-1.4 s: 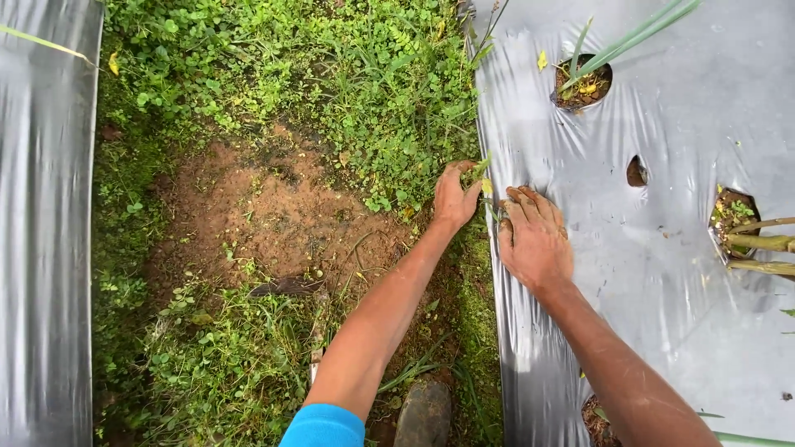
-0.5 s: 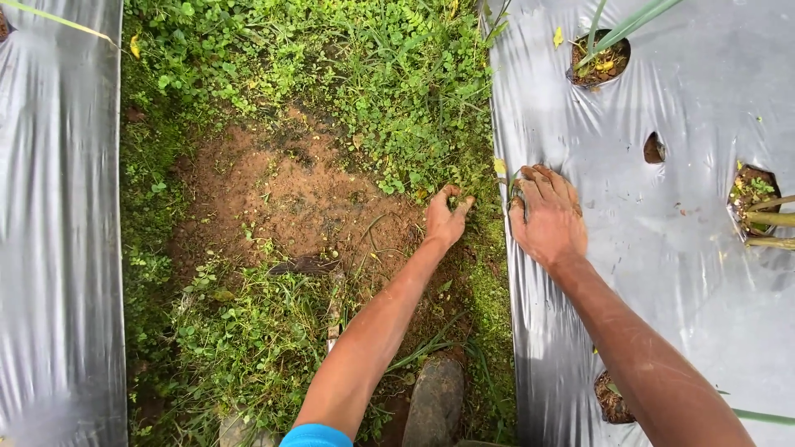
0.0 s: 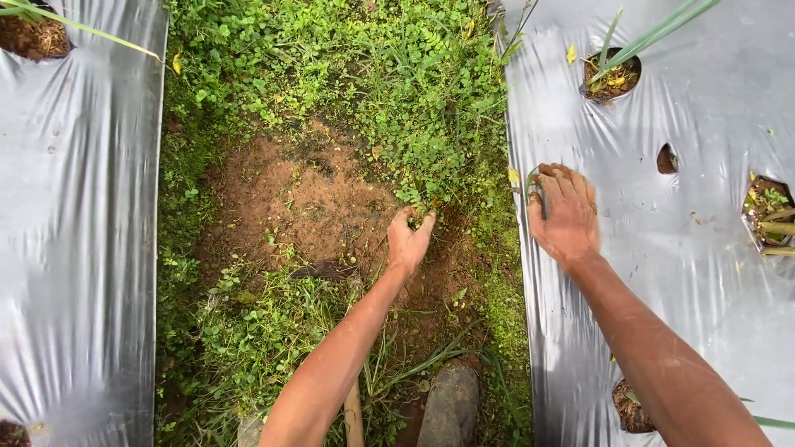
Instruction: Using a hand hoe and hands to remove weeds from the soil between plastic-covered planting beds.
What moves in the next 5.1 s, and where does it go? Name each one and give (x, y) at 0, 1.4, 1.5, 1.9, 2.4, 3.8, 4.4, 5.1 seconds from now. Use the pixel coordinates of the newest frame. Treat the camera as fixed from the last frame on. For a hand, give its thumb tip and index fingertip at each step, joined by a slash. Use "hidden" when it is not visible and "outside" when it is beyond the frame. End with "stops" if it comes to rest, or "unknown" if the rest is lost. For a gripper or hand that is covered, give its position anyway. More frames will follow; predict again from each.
hand hoe with curved blade and wooden handle: (353, 298) (353, 298) (353, 298) (353, 298) (353, 298) (349, 324) (407, 256) (428, 240)
small tuft of weeds with a fern-like sprig: (416, 216) (461, 214) (473, 195) (469, 192) (467, 234) hidden hidden hidden
left hand: (431, 213)/(423, 210) (460, 212)/(464, 189) (469, 190)/(478, 157) (462, 196)/(466, 179) (450, 228)/(466, 215) (247, 324)/(220, 295) (273, 335)/(226, 303) (277, 342)/(226, 307)
right hand: (537, 201)/(538, 184) (532, 149)/(538, 140) (529, 147)/(536, 136) (519, 152)/(524, 146) (519, 156)/(524, 152) (336, 366)/(356, 347) (403, 250)/(416, 270) (410, 241)/(415, 240)

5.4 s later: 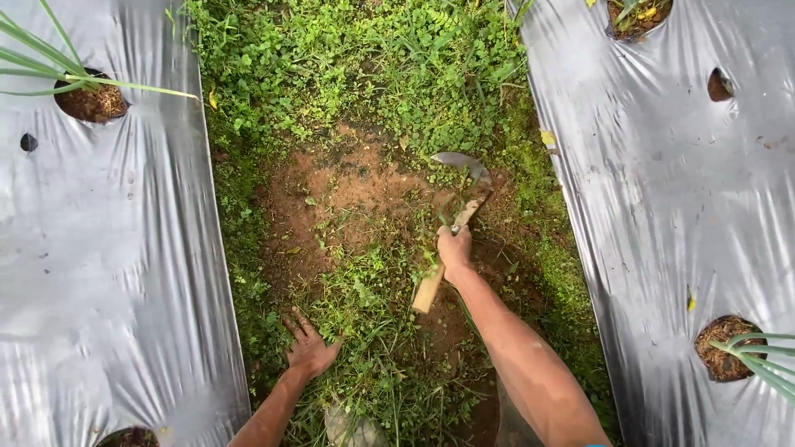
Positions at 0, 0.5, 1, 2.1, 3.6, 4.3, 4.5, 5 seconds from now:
hand hoe with curved blade and wooden handle: (463, 219) (480, 209) (459, 226) (437, 194) (458, 190) (460, 198) (455, 194) (416, 283)
left hand: (346, 335)/(307, 325) (346, 336)/(300, 306) stops
right hand: (443, 235)/(446, 231) (453, 221)/(464, 221) (433, 240)/(447, 235) (420, 213)/(441, 203) (440, 192)/(445, 193) (440, 212)/(448, 209) (438, 206)/(441, 204) (410, 306)/(426, 284)

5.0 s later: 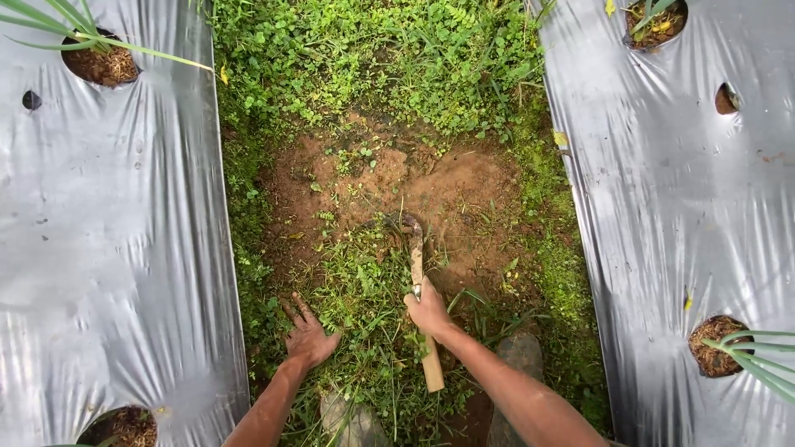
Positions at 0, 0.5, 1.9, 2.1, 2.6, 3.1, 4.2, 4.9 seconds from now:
hand hoe with curved blade and wooden handle: (416, 276) (458, 273) (453, 203) (447, 199) (441, 189) (429, 208) (425, 189) (465, 220)
right hand: (411, 298)/(427, 277) (430, 273)/(456, 280) (422, 212)/(448, 213) (425, 214)/(439, 209) (426, 208)/(436, 206) (415, 229)/(425, 222) (410, 207)/(422, 202) (440, 235)/(458, 231)

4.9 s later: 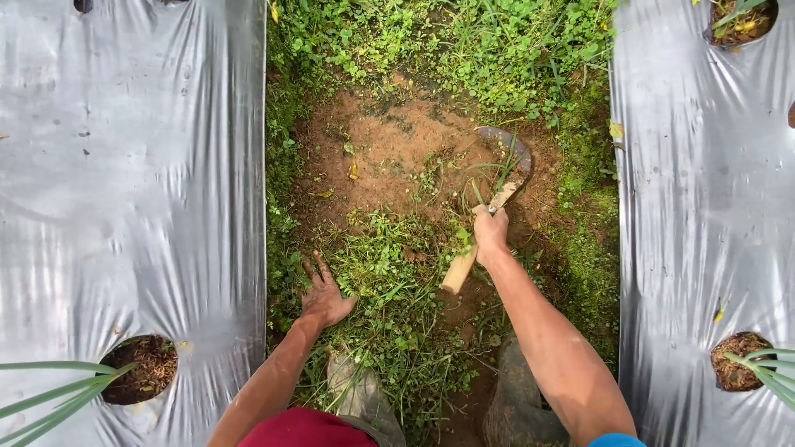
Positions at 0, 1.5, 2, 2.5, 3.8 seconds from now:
hand hoe with curved blade and wooden handle: (497, 202) (489, 237) (463, 258) (475, 242) (446, 264)
right hand: (470, 214)/(487, 214) (469, 257)/(480, 252) (446, 275)/(460, 262) (455, 263)/(475, 250) (430, 285)/(447, 269)

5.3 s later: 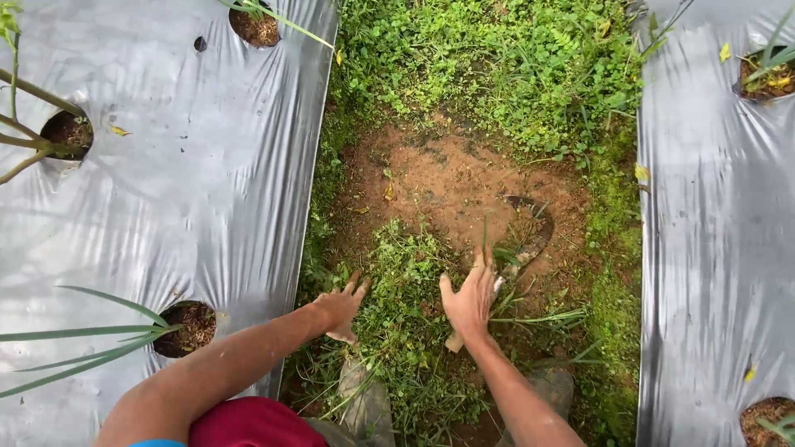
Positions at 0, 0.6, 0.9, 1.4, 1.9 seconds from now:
pile of loose green weeds: (404, 288) (376, 274) (378, 260) (403, 276) (401, 300)
left hand: (360, 345)/(367, 285) (328, 295)/(339, 272) (319, 242)/(327, 228) (387, 274)/(389, 271) (400, 316)/(405, 280)
right hand: (447, 279)/(478, 254) (396, 260)/(407, 235) (408, 247)/(419, 210) (457, 341)/(457, 283) (453, 367)/(447, 295)

